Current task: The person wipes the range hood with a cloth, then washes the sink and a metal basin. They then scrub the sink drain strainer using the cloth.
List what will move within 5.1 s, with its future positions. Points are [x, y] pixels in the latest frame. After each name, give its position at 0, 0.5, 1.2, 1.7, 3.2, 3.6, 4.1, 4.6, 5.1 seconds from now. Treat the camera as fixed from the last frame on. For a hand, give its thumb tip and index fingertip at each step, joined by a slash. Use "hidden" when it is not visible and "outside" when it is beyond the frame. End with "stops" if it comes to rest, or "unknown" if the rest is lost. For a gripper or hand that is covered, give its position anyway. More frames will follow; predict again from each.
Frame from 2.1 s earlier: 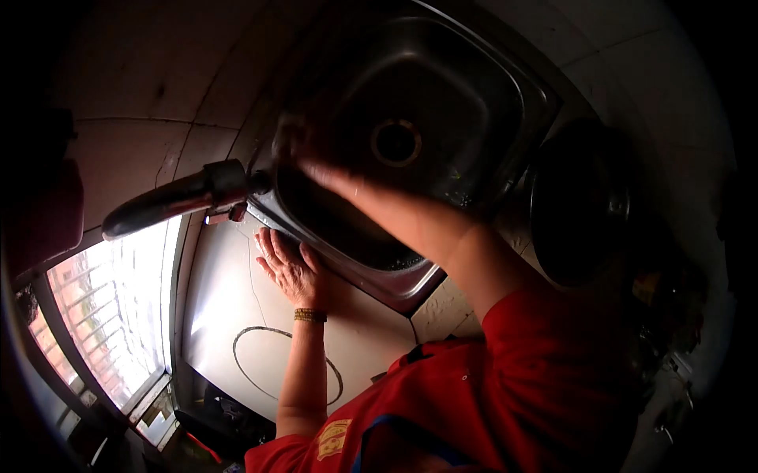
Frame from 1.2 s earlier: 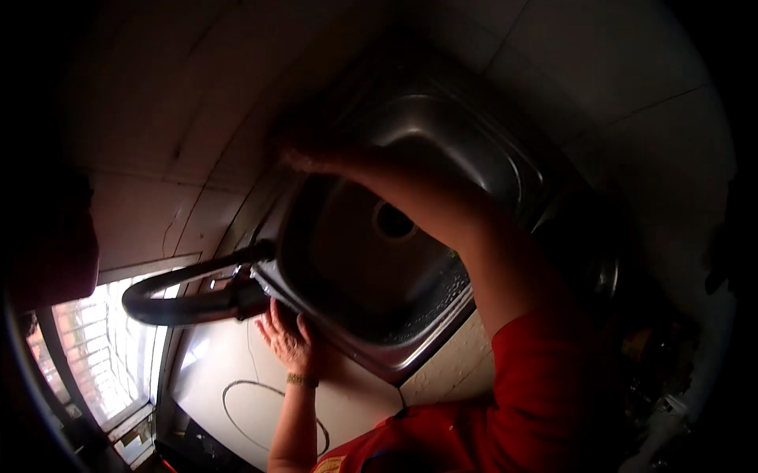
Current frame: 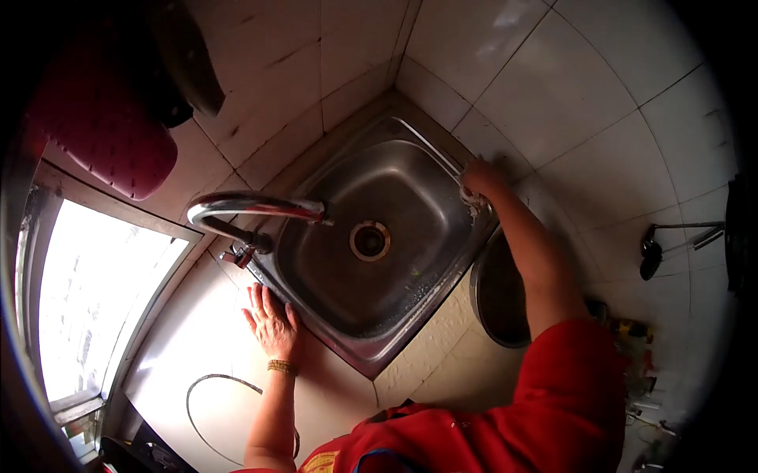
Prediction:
off-white cleaning cloth: [473, 197] [475, 203] [479, 211] [428, 282] [380, 300] [303, 286] [421, 254] [454, 272] [528, 288]
right hand: [470, 180]/[474, 178] [377, 103]/[375, 90] [476, 211]/[479, 205] [419, 285]/[420, 280] [382, 288]/[371, 290] [302, 275]/[302, 272] [426, 253]/[414, 250] [477, 270]/[461, 251] [531, 293]/[532, 279]

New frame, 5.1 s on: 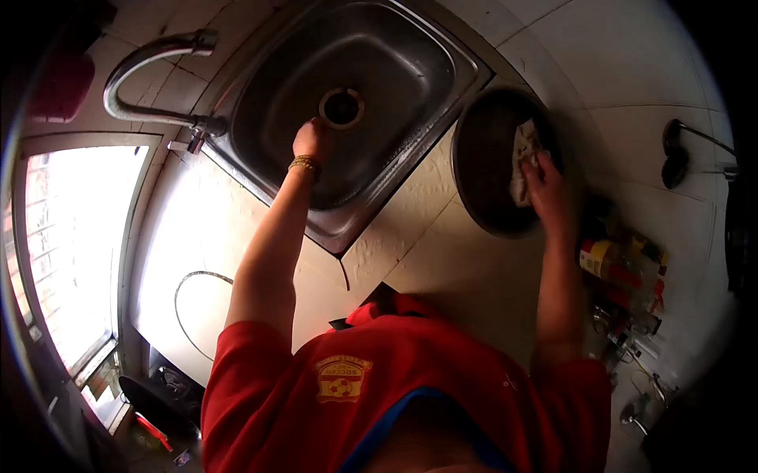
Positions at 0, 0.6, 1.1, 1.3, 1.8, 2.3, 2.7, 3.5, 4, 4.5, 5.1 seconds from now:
small round drain strainer: [341, 108] [345, 105] [333, 143] [370, 199] [525, 382] [516, 441] [531, 445] [556, 429] [542, 393] [547, 402] [564, 430]
left hand: [326, 125]/[323, 127] [346, 104]/[339, 101] [342, 147]/[331, 143] [374, 209]/[370, 193] [521, 389]/[531, 388] [530, 433]/[533, 431] [546, 423]/[547, 420] [541, 403]/[539, 399] [538, 391]/[537, 388] [540, 398]/[542, 394] [560, 433]/[565, 429]
right hand: [526, 163]/[528, 148] [505, 172]/[506, 141] [490, 217]/[491, 196] [443, 249]/[423, 235] [535, 385]/[533, 362] [516, 447]/[521, 435] [528, 452]/[534, 444] [555, 433]/[559, 427] [544, 393]/[544, 390] [548, 406]/[548, 398] [567, 430]/[569, 420]

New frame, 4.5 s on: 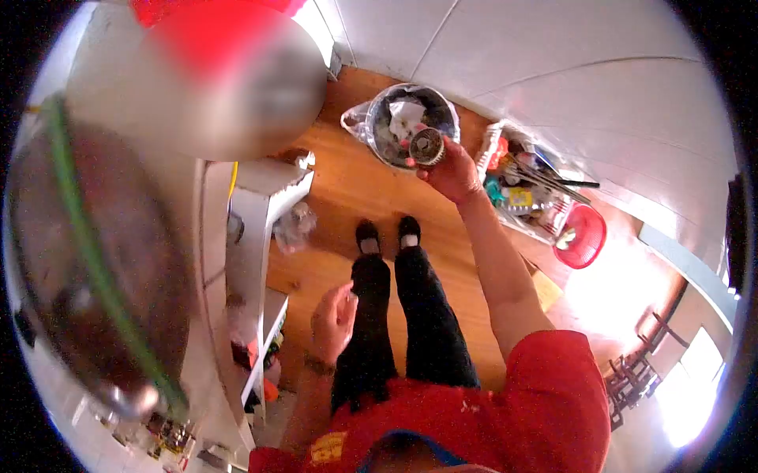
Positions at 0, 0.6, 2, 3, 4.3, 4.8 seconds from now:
small round drain strainer: [426, 145] outside outside outside [213, 456] [214, 467]
left hand: [353, 300]/[348, 283] outside outside outside [215, 458]/[212, 455] [214, 470]/[212, 465]
right hand: [445, 138]/[420, 123] outside/[257, 471] outside [220, 459]/[217, 457] [209, 466]/[208, 463] [210, 467]/[210, 463]

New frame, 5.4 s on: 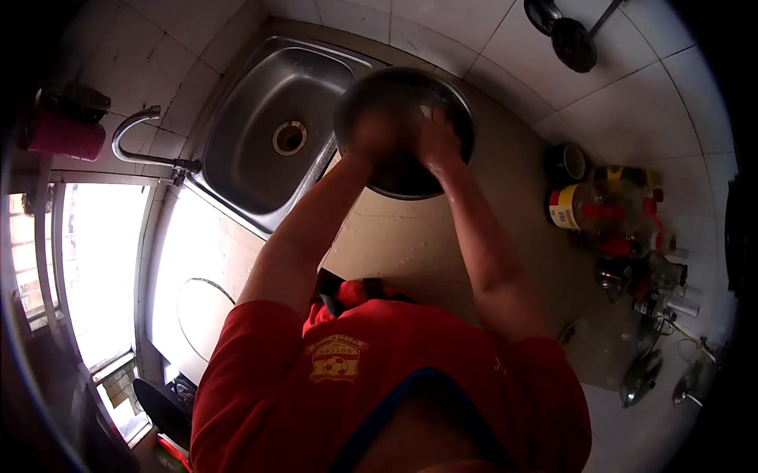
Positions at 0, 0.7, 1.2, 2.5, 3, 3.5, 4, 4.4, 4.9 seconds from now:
off-white cleaning cloth: [426, 116] [427, 121] hidden hidden [433, 137] [433, 137] [433, 137] [433, 137] hidden
round metal basin: [404, 132] [404, 132] [404, 132] [404, 132] [404, 132] [404, 132] [398, 134] [318, 119] [273, 137]
small round drain strainer: hidden hidden [395, 125] [318, 113] [277, 123] [297, 141] [279, 135] [279, 135] hidden
left hand: [400, 130]/[398, 122] [388, 133]/[382, 120] [398, 145]/[402, 132] [304, 141]/[303, 125] [282, 130]/[276, 125] [296, 147]/[293, 144] [292, 127]/[301, 131] [262, 146]/[263, 127] [237, 166]/[230, 156]
right hand: [416, 133]/[415, 116] [422, 145]/[425, 119] [390, 128]/[398, 107] [345, 94]/[325, 106] [299, 114]/[292, 125] [476, 167]/[493, 160] [451, 170]/[456, 164] [403, 133]/[406, 132] [318, 121]/[324, 116]

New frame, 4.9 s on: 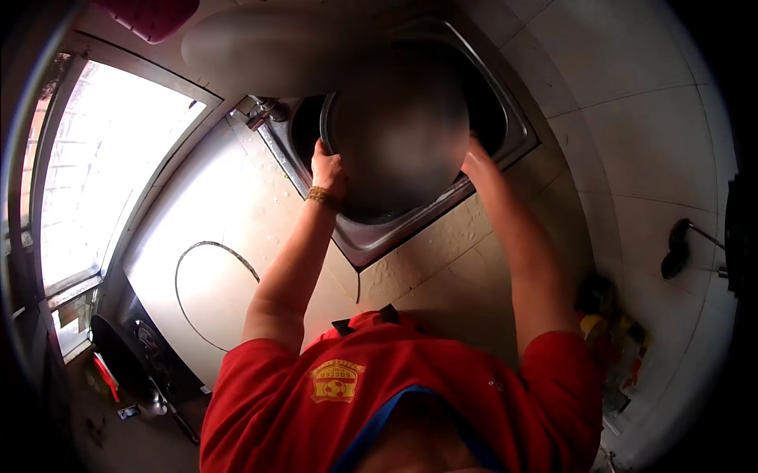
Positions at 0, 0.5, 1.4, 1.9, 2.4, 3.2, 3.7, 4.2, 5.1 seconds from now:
off-white cleaning cloth: hidden hidden hidden [406, 139] [428, 149] [408, 143] [410, 151] [411, 137] [403, 140]
left hand: [350, 152]/[342, 131] [339, 156]/[337, 149] [426, 154]/[424, 137] [375, 124]/[374, 127] [446, 165]/[441, 159] [441, 150]/[431, 149] [392, 108]/[388, 112] [416, 145]/[409, 139] [409, 135]/[398, 134]
right hand: [443, 143]/[447, 138] [431, 144]/[438, 133] [411, 137]/[402, 132] [405, 125]/[402, 126] [422, 147]/[419, 141] [425, 125]/[401, 129] [414, 119]/[408, 130] [417, 121]/[399, 131] [405, 128]/[382, 140]

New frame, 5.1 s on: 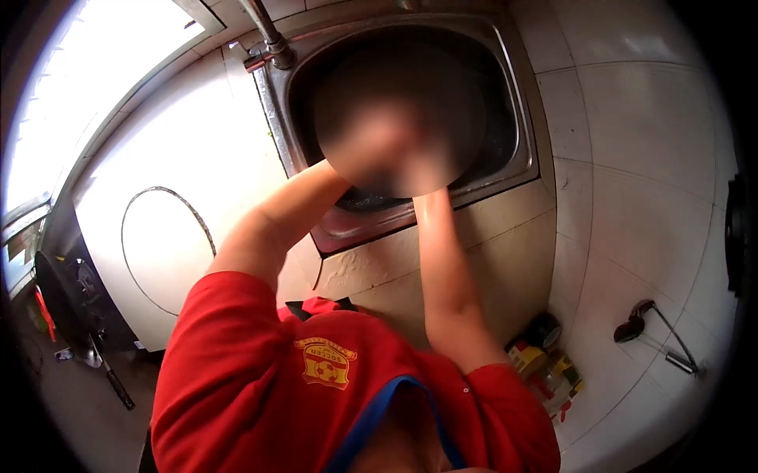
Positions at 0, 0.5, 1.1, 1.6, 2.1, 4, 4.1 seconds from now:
off-white cleaning cloth: [408, 131] [401, 136] [396, 139] [409, 130] [411, 151] [513, 196] [532, 144]
left hand: [420, 129]/[408, 123] [434, 77]/[431, 76] [428, 93]/[438, 106] [418, 114]/[430, 102] [383, 116]/[391, 120] [345, 256]/[341, 253] [326, 239]/[321, 236]
right hand: [416, 119]/[386, 123] [444, 126]/[405, 116] [433, 128]/[402, 110] [390, 121]/[389, 125] [402, 153]/[403, 151] [478, 195]/[509, 167] [507, 152]/[519, 124]

